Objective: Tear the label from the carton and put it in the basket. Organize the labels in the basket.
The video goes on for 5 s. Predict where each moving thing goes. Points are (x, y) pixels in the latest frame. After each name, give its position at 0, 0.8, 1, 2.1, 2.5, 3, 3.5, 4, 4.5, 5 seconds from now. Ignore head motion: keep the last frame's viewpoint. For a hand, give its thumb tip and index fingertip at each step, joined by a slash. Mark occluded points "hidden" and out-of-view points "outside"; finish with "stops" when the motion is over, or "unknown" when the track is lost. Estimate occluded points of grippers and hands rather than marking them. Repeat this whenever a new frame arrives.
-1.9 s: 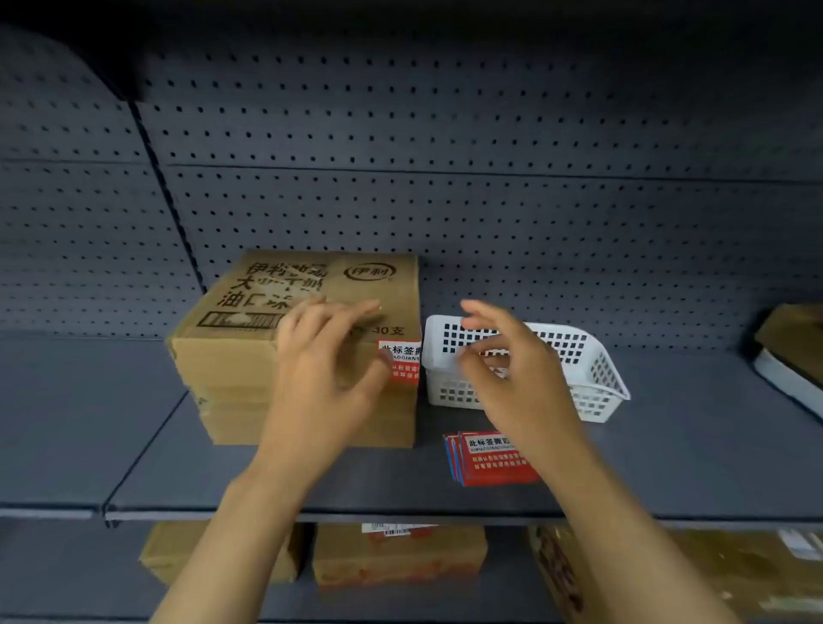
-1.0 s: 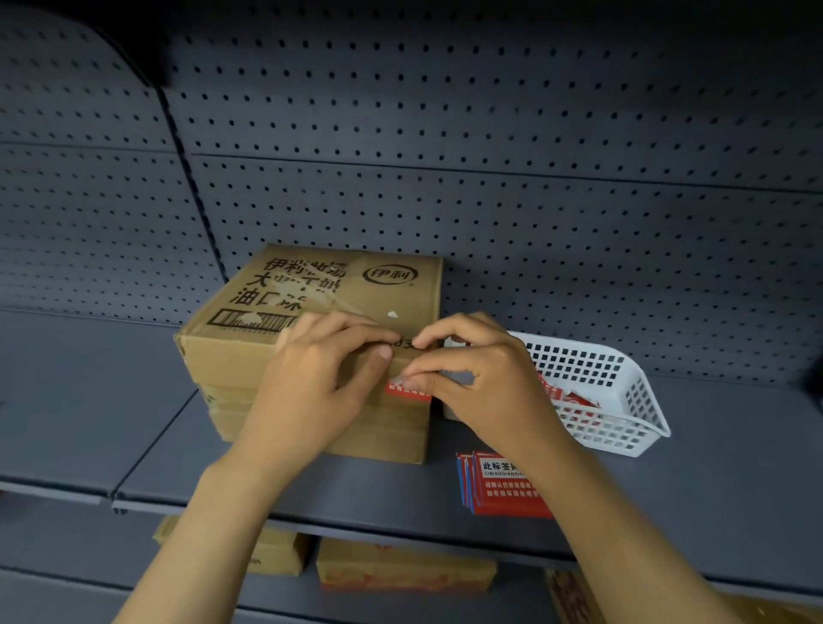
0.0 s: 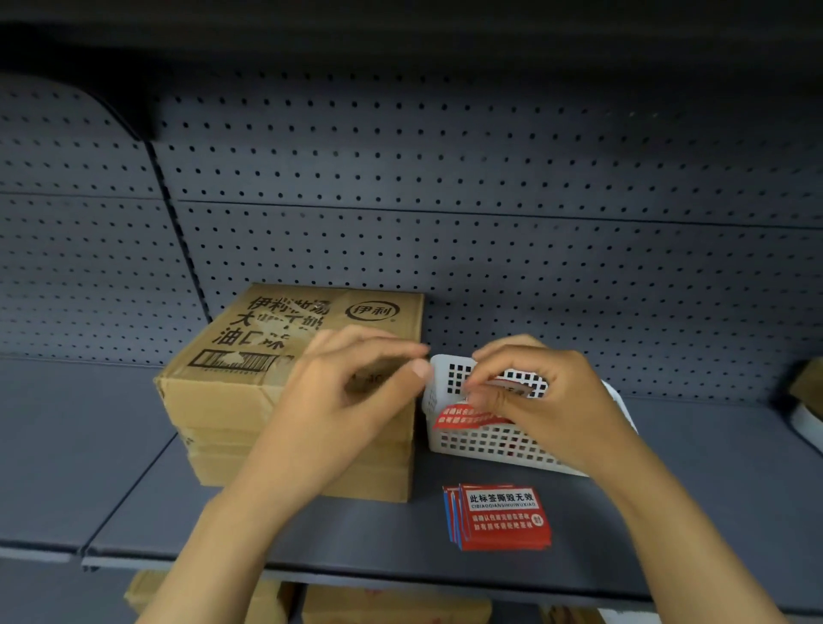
small red and white torn label: (468, 416) (516, 351) (511, 336) (508, 342) (507, 364) (541, 347) (531, 391) (515, 405) (527, 378) (522, 415)
left hand: (428, 371)/(429, 351) (506, 326)/(510, 325) (517, 346)/(509, 301) (522, 337)/(521, 288) (511, 334)/(501, 296) (533, 339)/(531, 333) (532, 365)/(542, 367) (524, 383)/(529, 348) (510, 351)/(535, 296) (508, 359)/(527, 329)
right hand: (465, 402)/(464, 394) (539, 357)/(535, 320) (538, 353)/(527, 301) (519, 319)/(530, 254) (515, 343)/(518, 340) (561, 340)/(569, 321) (634, 335)/(625, 325) (581, 347)/(573, 332) (544, 367)/(541, 356) (565, 368)/(549, 347)

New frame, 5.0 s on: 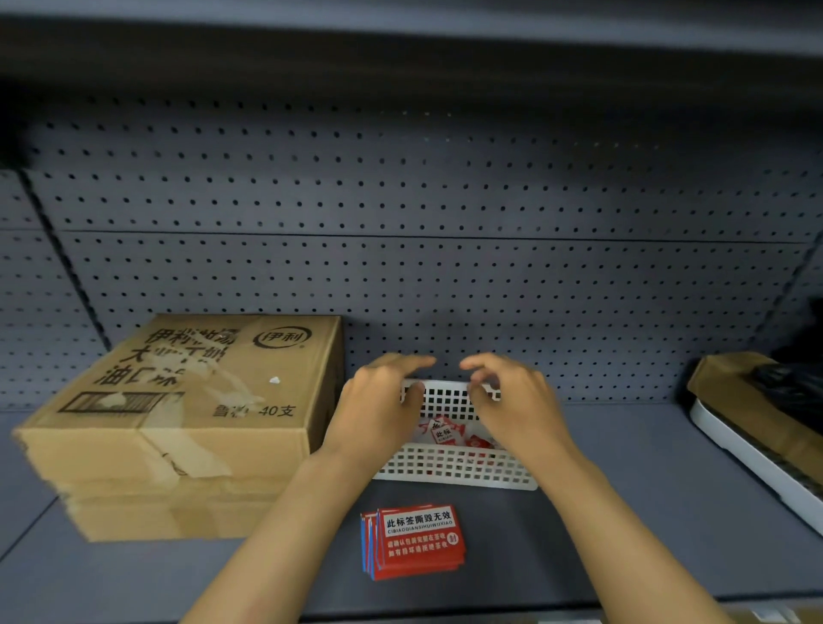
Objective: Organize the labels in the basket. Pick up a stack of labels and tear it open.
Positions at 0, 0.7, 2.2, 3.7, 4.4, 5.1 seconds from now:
red and white sticker label: (420, 538) (421, 532) (432, 443) (487, 392) (453, 340) (435, 352)
left hand: (416, 378)/(433, 348) (401, 526)/(407, 504) (405, 432)/(417, 435) (477, 417)/(495, 416) (437, 353)/(450, 352) (435, 365)/(447, 364)
right hand: (473, 383)/(458, 364) (427, 528)/(440, 493) (464, 418)/(463, 409) (481, 432)/(480, 394) (460, 372)/(450, 346) (460, 380)/(449, 359)

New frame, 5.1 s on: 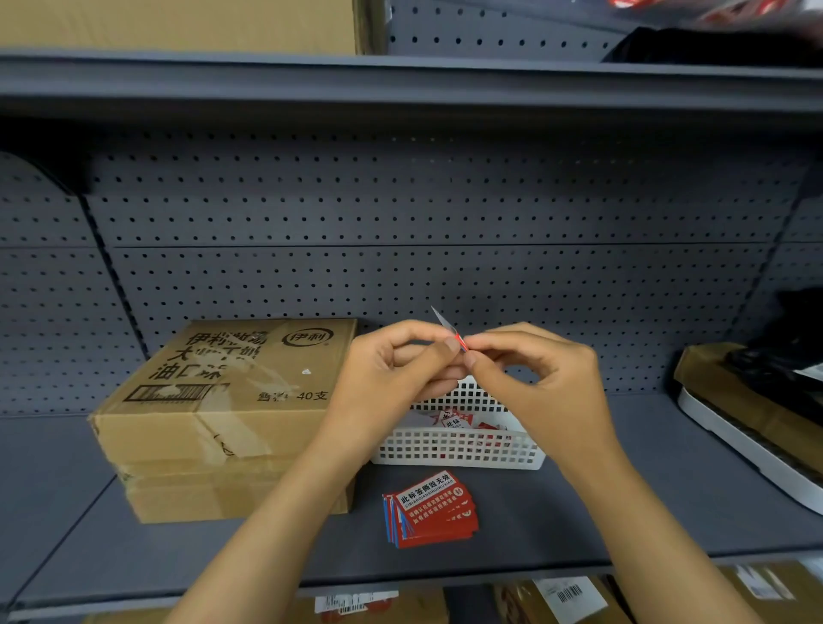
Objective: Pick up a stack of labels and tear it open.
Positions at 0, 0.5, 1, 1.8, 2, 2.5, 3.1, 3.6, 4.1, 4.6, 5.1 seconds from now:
red and white sticker label: (451, 333) (445, 325) (439, 328) (443, 332) (426, 325) (455, 336) (456, 349) (500, 336) (583, 328) (575, 331) (501, 314)
white label backing paper: hidden hidden hidden hidden hidden hidden (440, 332) (443, 340) (459, 362) hidden hidden
left hand: (452, 344)/(461, 343) (465, 349)/(472, 357) (465, 351)/(474, 357) (449, 338)/(458, 346) (450, 344)/(459, 351) (447, 350)/(456, 356) (448, 349)/(457, 358) (402, 336)/(405, 351) (416, 359)/(409, 374) (444, 362)/(453, 372) (492, 349)/(484, 322)
right hand: (472, 358)/(462, 339) (480, 351)/(472, 351) (481, 350)/(473, 357) (463, 346)/(449, 322) (464, 351)/(456, 343) (475, 351)/(465, 348) (474, 350)/(465, 349) (535, 326)/(524, 326) (628, 326)/(611, 324) (602, 329)/(589, 329) (493, 332)/(480, 323)

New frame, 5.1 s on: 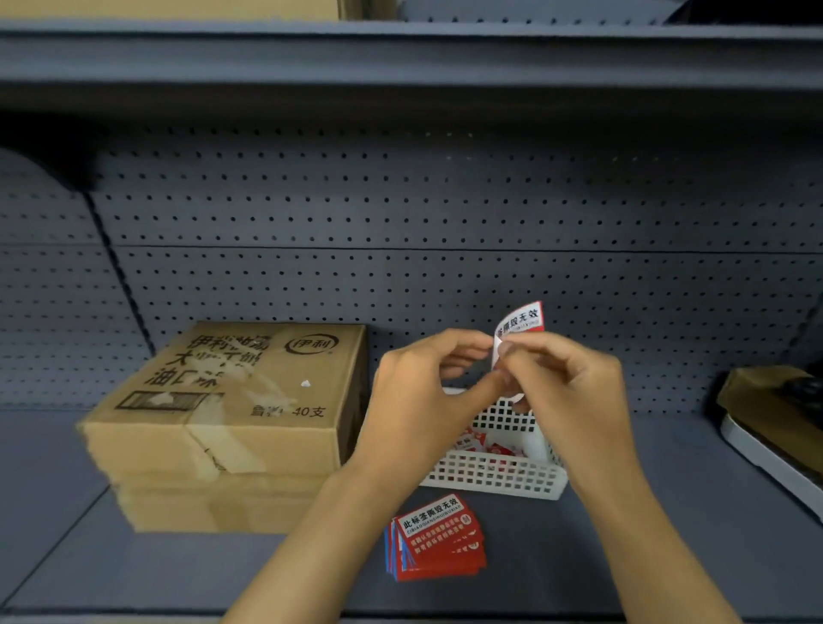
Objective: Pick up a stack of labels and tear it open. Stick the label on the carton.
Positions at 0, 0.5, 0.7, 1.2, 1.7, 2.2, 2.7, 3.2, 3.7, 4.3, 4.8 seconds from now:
red and white sticker label: (518, 335) (330, 382) (202, 427) (154, 493) (204, 490) (216, 488) stops
left hand: (506, 374)/(498, 342) (273, 396)/(281, 387) (165, 435)/(157, 418) (113, 486)/(101, 453) (164, 487)/(162, 483) (175, 482)/(172, 477) (185, 478)/(173, 470) (189, 473)/(143, 417) (176, 469)/(138, 421) (189, 477)/(144, 418) (199, 495)/(145, 417)
right hand: (508, 354)/(494, 344) (379, 379)/(395, 363) (272, 422)/(278, 426) (193, 490)/(207, 495) (239, 485)/(244, 484) (249, 485)/(261, 485) (240, 479)/(276, 499) (194, 474)/(242, 503) (239, 469)/(284, 502) (208, 474)/(264, 500) (206, 488)/(261, 511)

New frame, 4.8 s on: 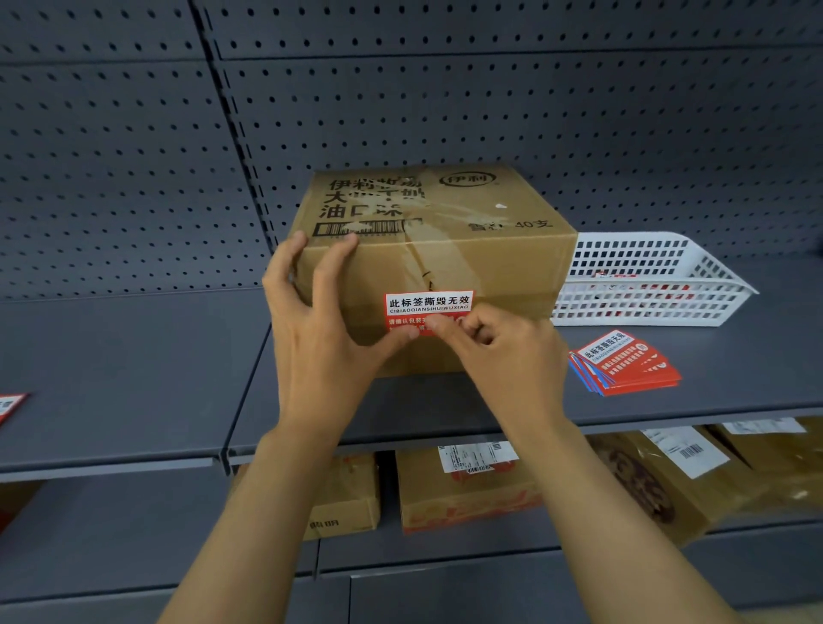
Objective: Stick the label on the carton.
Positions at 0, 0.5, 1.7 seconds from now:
left hand: (415, 325)/(350, 242) (395, 334)/(349, 243) (403, 298)/(350, 239)
right hand: (429, 314)/(470, 341) (459, 316)/(502, 350) (434, 286)/(473, 321)

